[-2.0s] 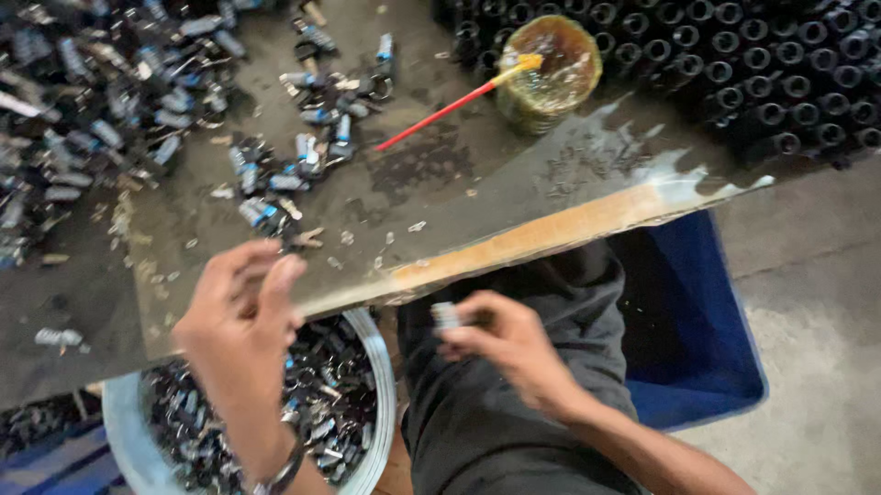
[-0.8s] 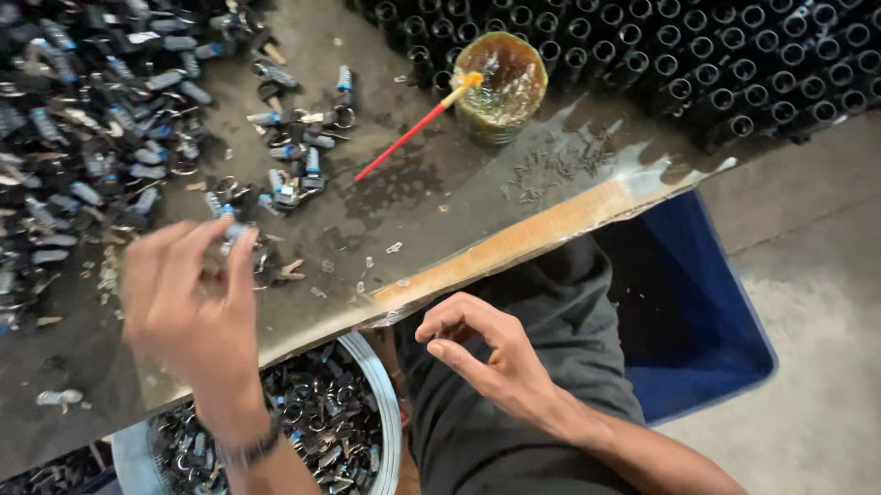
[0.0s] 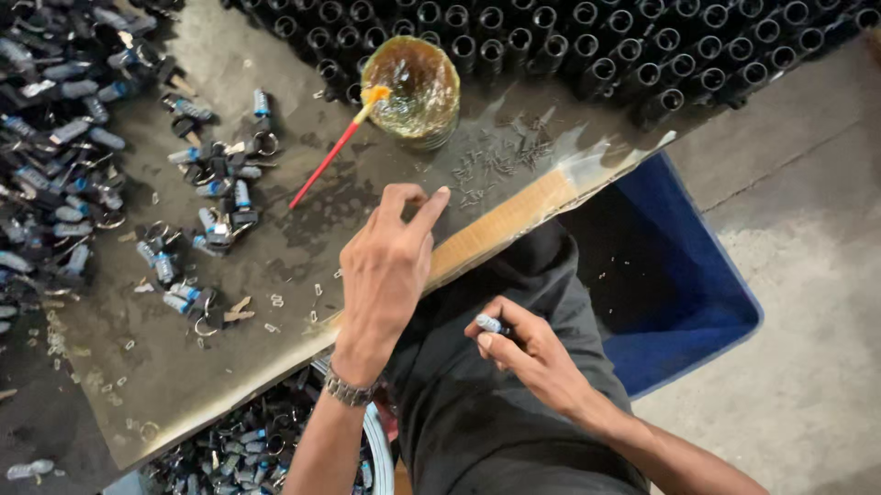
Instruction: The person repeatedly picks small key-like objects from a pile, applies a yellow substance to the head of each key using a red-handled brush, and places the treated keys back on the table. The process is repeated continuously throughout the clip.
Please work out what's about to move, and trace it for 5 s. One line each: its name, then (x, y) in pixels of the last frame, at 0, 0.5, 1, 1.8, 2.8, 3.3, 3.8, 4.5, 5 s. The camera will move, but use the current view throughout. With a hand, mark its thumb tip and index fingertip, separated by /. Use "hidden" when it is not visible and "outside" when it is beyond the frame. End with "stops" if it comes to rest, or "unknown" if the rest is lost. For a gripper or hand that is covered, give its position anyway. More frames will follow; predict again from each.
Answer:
red-handled brush: (339, 146) (339, 146) (339, 146) (339, 146) (339, 146) (339, 146) (340, 145) (396, 341) (382, 352)
lock cylinder with keys: (491, 326) (488, 314) (478, 308) (474, 331) (470, 342) (475, 338) (495, 313) (493, 321) (487, 320)
left hand: (424, 231)/(443, 192) (425, 243)/(440, 202) (453, 247)/(441, 210) (442, 337)/(433, 325) (460, 353)/(452, 342) (460, 337)/(457, 323) (328, 168)/(317, 157) (380, 349)/(371, 336) (371, 358)/(359, 348)
right hand: (483, 338)/(475, 337) (502, 310)/(481, 331) (483, 316)/(467, 310) (480, 347)/(475, 325) (486, 357)/(490, 345) (490, 382)/(471, 329) (508, 326)/(489, 303) (504, 324)/(497, 312) (501, 326)/(492, 315)

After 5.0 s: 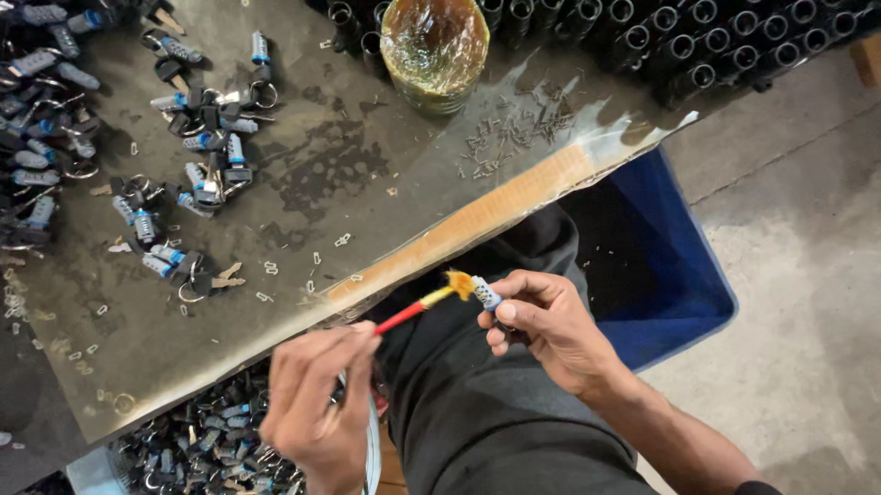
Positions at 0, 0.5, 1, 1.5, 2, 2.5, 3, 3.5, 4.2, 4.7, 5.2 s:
red-handled brush: (385, 326) (393, 328) (397, 327) (402, 326) (336, 95) (315, 54) stops
lock cylinder with keys: (490, 298) (487, 300) (490, 297) (490, 291) (468, 295) hidden hidden hidden hidden hidden hidden
lock cylinder with keys: (235, 157) (235, 157) (235, 157) (235, 157) (235, 157) (235, 157) (240, 161) (514, 292) (508, 287) (508, 278) (495, 277)
left hand: (372, 332)/(362, 322) (375, 338)/(366, 331) (380, 343)/(375, 332) (382, 339)/(378, 331) (319, 112)/(307, 89) (206, 229)/(182, 209) (245, 177)/(226, 173) (469, 300)/(458, 285) (443, 231)/(434, 186) (453, 241)/(432, 196) (434, 266)/(430, 248)
right hand: (504, 306)/(495, 294) (501, 306)/(491, 298) (503, 302)/(493, 295) (507, 298)/(497, 293) (492, 304)/(469, 284) outside/(279, 413) (412, 373)/(390, 356) (501, 302)/(467, 272) (518, 281)/(480, 296) (512, 279)/(485, 283) (506, 284)/(480, 268)

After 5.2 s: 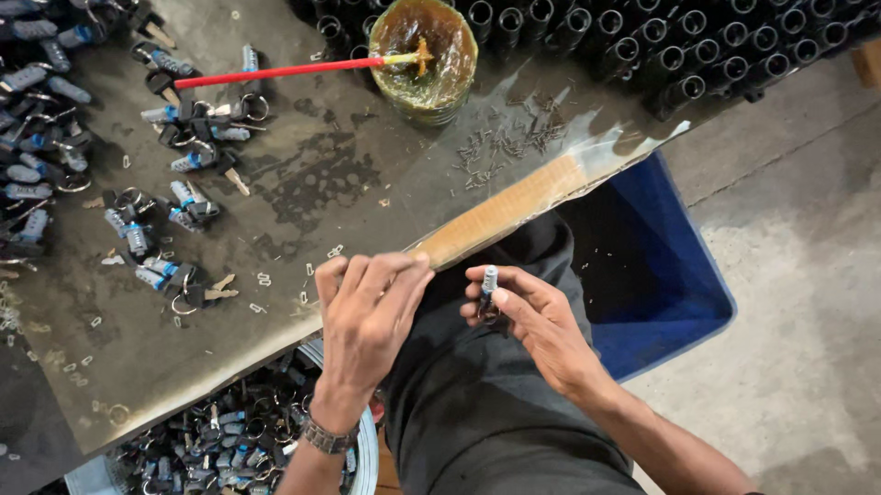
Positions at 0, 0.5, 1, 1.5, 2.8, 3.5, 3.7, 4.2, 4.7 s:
red-handled brush: (300, 70) (300, 70) (300, 70) (300, 70) (238, 98) (335, 271) (358, 325) (355, 329) (353, 321)
lock cylinder with keys: (489, 286) (477, 318) (482, 329) (480, 335) (491, 310) (493, 295) (490, 298) (482, 305) (476, 306)
left hand: (428, 276)/(423, 259) (452, 327)/(442, 313) (467, 338)/(457, 326) (469, 341)/(457, 331) (246, 83)/(253, 91) (306, 262)/(314, 260) (332, 326)/(333, 320) (327, 335)/(332, 330) (326, 319)/(327, 317)
right hand: (500, 293)/(474, 276) (491, 322)/(477, 320) (492, 350)/(499, 325) (493, 358)/(496, 341) (496, 331)/(498, 311) (504, 314)/(503, 295) (503, 315)/(500, 300) (492, 322)/(494, 304) (488, 326)/(491, 307)

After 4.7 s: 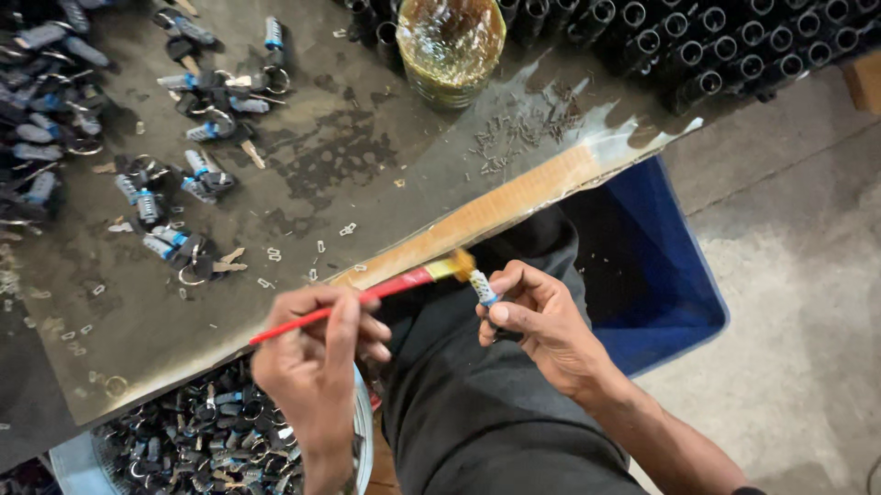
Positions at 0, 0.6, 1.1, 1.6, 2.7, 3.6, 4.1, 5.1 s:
red-handled brush: (363, 298) (332, 51) stops
lock cylinder with keys: (485, 292) (412, 327) hidden hidden hidden hidden hidden hidden
lock cylinder with keys: (200, 166) (200, 166) (200, 166) (200, 166) (449, 254) (473, 312) stops
left hand: (337, 295)/(338, 294) (281, 231)/(272, 247) (473, 266)/(466, 235) (424, 308)/(424, 285) (400, 310)/(405, 330) (460, 316)/(450, 306) (463, 318)/(452, 306) (467, 320)/(459, 308)
right hand: (495, 313)/(498, 295) (430, 351)/(412, 320) (412, 438)/(384, 399) (389, 289)/(385, 270) (456, 269)/(448, 239) (491, 319)/(482, 316) stops

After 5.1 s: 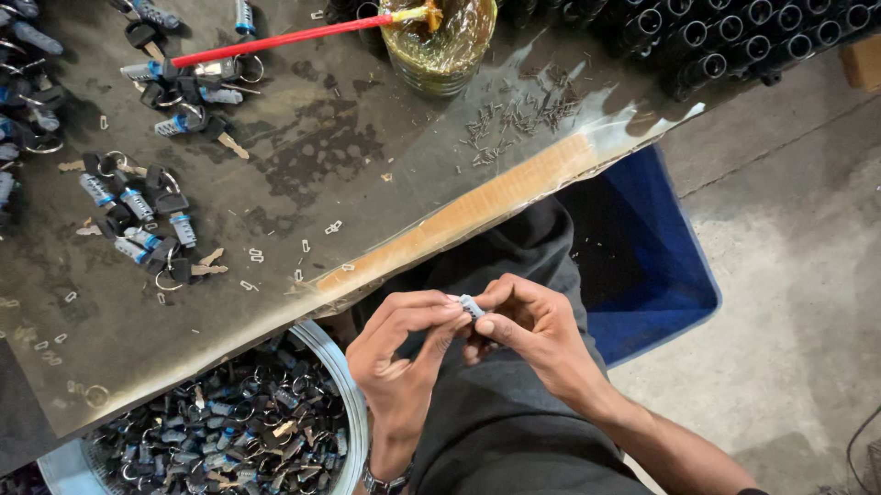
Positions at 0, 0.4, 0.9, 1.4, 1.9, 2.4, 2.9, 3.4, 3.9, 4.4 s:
red-handled brush: (306, 36) (306, 36) (285, 6) (295, 12) (324, 2) (216, 124) (330, 287) (341, 294) (334, 305) (344, 296)
lock cylinder with keys: (472, 309) (486, 329) (483, 320) (491, 304) (494, 297) (491, 287) (491, 281) (484, 290) stops
left hand: (461, 317)/(453, 305) (471, 328)/(467, 314) outside outside/(306, 4) outside (219, 93)/(238, 104) (284, 281)/(306, 281) (299, 288)/(319, 287) (303, 294)/(318, 295) (306, 289)/(320, 288)
right hand: (485, 319)/(480, 312) (495, 341)/(497, 332) (498, 323)/(482, 314) (506, 307)/(486, 297) (509, 299)/(490, 293) (503, 296)/(482, 276) (507, 289)/(501, 282) (500, 296)/(493, 288) stops

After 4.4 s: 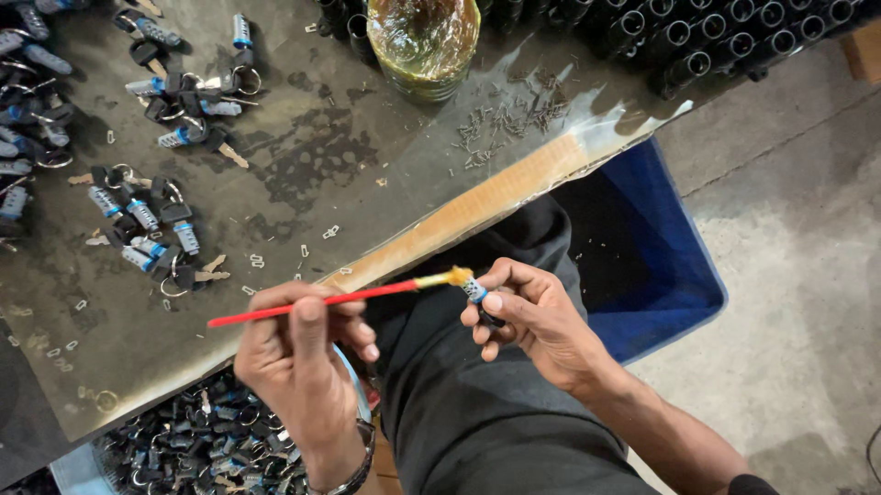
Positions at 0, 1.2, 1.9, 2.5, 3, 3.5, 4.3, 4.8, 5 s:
red-handled brush: (340, 298) (303, 47) stops
heap of lock cylinders with keys: hidden hidden outside outside (130, 154) (96, 151) (203, 204) (223, 177) (227, 166)
left hand: (304, 292)/(318, 291) outside outside outside (153, 218)/(47, 80) (88, 163)/outside (119, 280)/outside (265, 286)/(111, 223) (274, 271)/(120, 221)
right hand: (492, 296)/(487, 291) outside/(206, 477) (162, 166)/(122, 12) outside outside outside (167, 114)/(143, 62) (309, 367)/(263, 345) (325, 322)/(287, 316)

